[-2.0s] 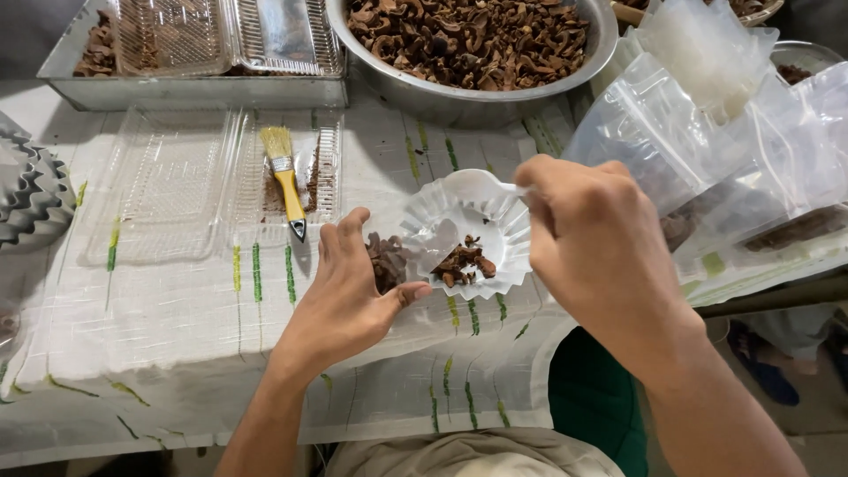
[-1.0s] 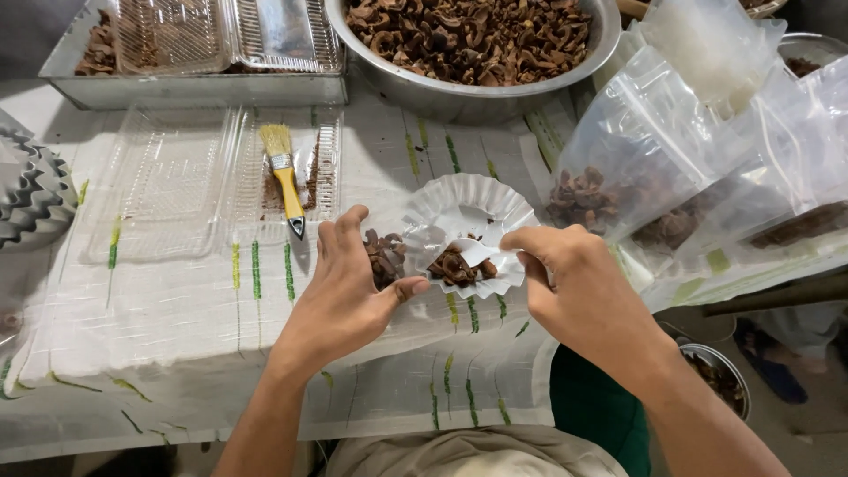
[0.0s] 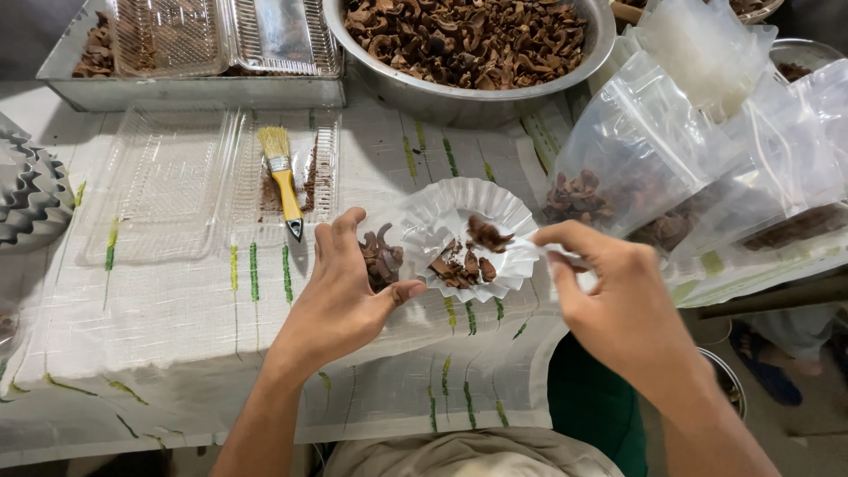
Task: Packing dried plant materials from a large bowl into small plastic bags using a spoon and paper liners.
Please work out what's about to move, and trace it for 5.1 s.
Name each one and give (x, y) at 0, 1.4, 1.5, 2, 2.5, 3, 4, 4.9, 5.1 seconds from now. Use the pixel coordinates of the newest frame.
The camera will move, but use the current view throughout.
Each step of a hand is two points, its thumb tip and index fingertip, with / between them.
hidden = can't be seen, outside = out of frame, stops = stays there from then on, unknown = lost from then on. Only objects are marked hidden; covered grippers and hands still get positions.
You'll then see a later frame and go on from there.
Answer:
white plastic spoon: (522, 244) (484, 222) (480, 229) (491, 264) (502, 268) (528, 207) (526, 222) (493, 263) (492, 262)
right hand: (552, 269)/(528, 247) (525, 246)/(486, 222) (531, 260)/(483, 234) (527, 279)/(492, 261) (523, 279)/(495, 270) (564, 232)/(538, 207) (555, 242)/(529, 216) (541, 275)/(502, 264) (532, 278)/(496, 265)

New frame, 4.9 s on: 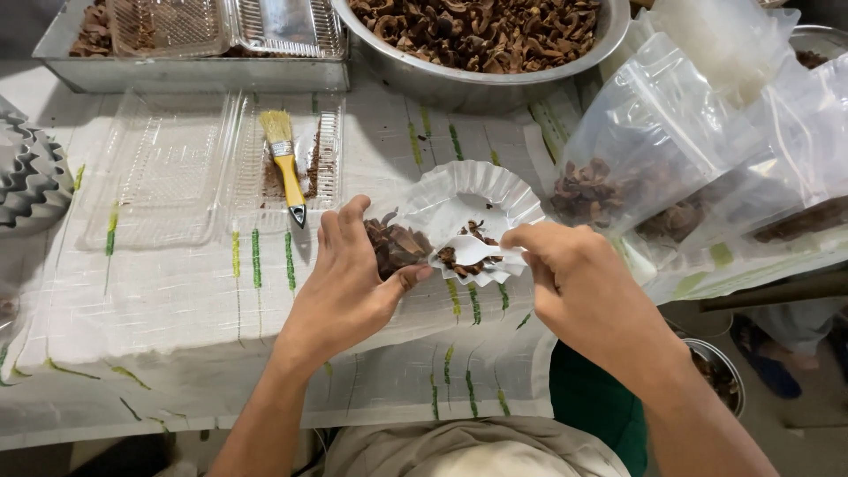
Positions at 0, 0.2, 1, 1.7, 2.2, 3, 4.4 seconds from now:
white plastic spoon: (498, 252) (497, 251) (499, 195) (522, 235) (503, 262) (535, 210) (439, 180)
right hand: (547, 265)/(507, 253) (538, 268)/(500, 254) (543, 216)/(503, 186) (574, 258)/(529, 228) (538, 278)/(510, 258) (579, 238)/(550, 208) (505, 183)/(459, 180)

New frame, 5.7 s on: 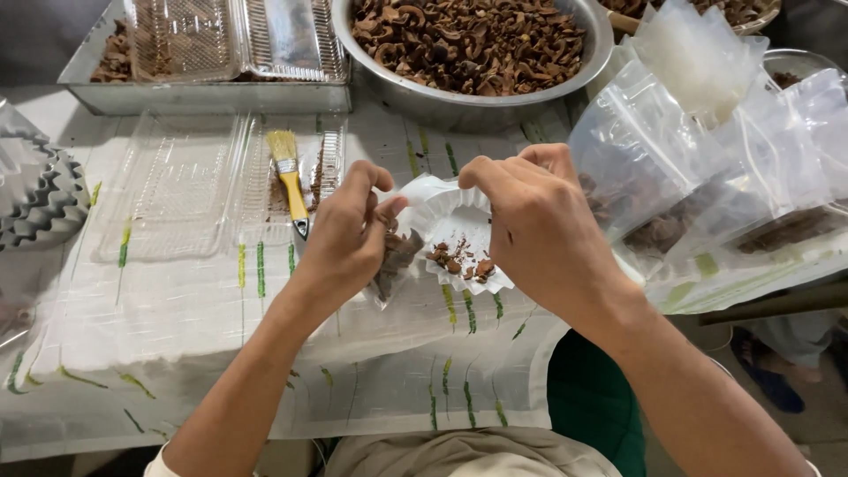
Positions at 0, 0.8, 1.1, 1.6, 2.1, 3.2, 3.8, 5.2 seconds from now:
white plastic spoon: (448, 186) (446, 194) (443, 195) (477, 201) (431, 207) (530, 225) (507, 259) (499, 249)
left hand: (394, 210)/(391, 201) (422, 292)/(374, 222) (414, 281)/(371, 223) (409, 280)/(365, 230) (422, 289)/(373, 225) (410, 282)/(369, 237) stops
right hand: (508, 186)/(466, 192) (496, 204)/(462, 199) (496, 198)/(464, 196) (563, 209)/(495, 203) (499, 237)/(467, 220) (579, 207)/(554, 224) (553, 277)/(518, 267) (527, 255)/(526, 270)

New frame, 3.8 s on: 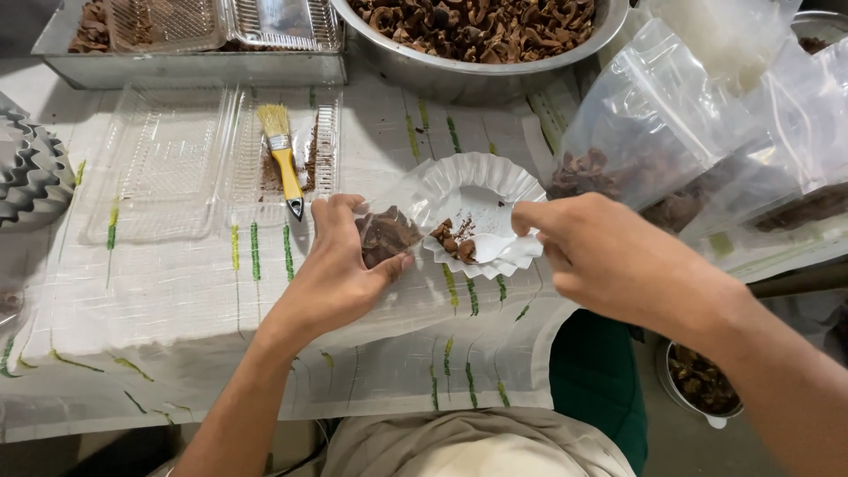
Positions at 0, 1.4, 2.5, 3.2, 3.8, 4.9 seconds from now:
white plastic spoon: (510, 238) (501, 228) (498, 202) (502, 189) (508, 187) (508, 206)
white fluted liner cup: (481, 215) (481, 215) (473, 210) (477, 199) stops
right hand: (558, 258)/(521, 248) (531, 235)/(530, 251) (525, 216)/(512, 219) (521, 206)/(509, 197) (536, 215)/(515, 205) (542, 213)/(529, 238)

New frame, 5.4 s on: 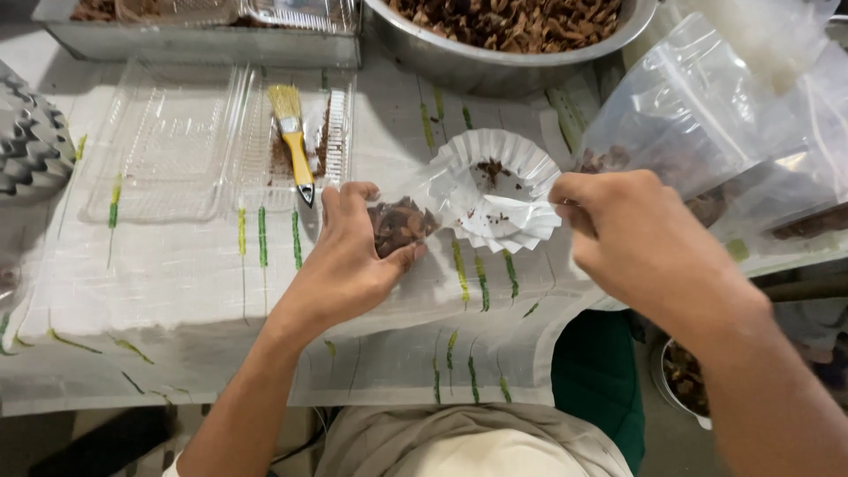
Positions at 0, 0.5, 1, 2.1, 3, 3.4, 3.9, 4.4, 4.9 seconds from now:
white plastic spoon: (537, 207) (529, 180) (528, 212) (563, 213) (504, 236) (508, 259) (509, 265) (518, 260) (540, 253)
white fluted liner cup: (496, 191) (496, 191) (494, 190) (499, 235) stops
right hand: (574, 233)/(559, 245) (580, 200)/(568, 214) (504, 243)/(510, 256) (592, 242)/(586, 246) (549, 265)/(512, 233) (552, 289)/(521, 259) (538, 289)/(517, 264) (552, 279)/(523, 268) (581, 266)/(545, 254)

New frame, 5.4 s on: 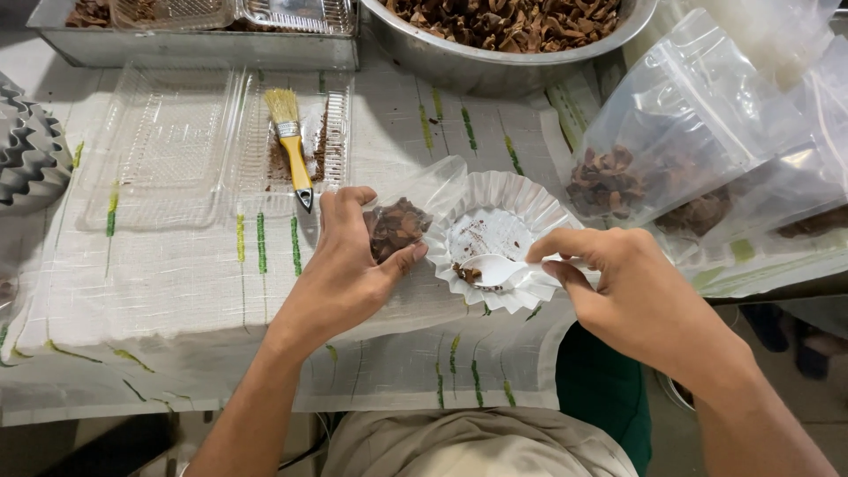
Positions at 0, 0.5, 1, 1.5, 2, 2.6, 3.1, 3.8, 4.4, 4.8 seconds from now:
white plastic spoon: (526, 266) (527, 252) (517, 254) (513, 257) (511, 258) (507, 256) (503, 260) (552, 177) (486, 157) (605, 266)
small clear plastic bag of dried pieces: (407, 217) (406, 217) (407, 219) (405, 219) (407, 218) (406, 220) (406, 219) (407, 221) (403, 218) (384, 199)
white fluted liner cup: (498, 241) (498, 241) (498, 241) (495, 250) (497, 250) (496, 252) (496, 257) (500, 263) stops
left hand: (422, 252)/(379, 203) (421, 251)/(378, 203) (424, 253)/(379, 207) (420, 252)/(378, 206) (421, 250)/(381, 206) (421, 251)/(381, 207) (419, 251)/(381, 206) (421, 259)/(379, 208) (420, 253)/(376, 214) (404, 241)/(358, 215)
right hand: (565, 274)/(531, 273) (556, 262)/(530, 264) (548, 262)/(518, 259) (543, 257)/(523, 265) (541, 266)/(501, 255) (556, 256)/(501, 244) (543, 260)/(496, 252) (585, 201)/(546, 171) (531, 156)/(485, 158) (593, 291)/(591, 288)

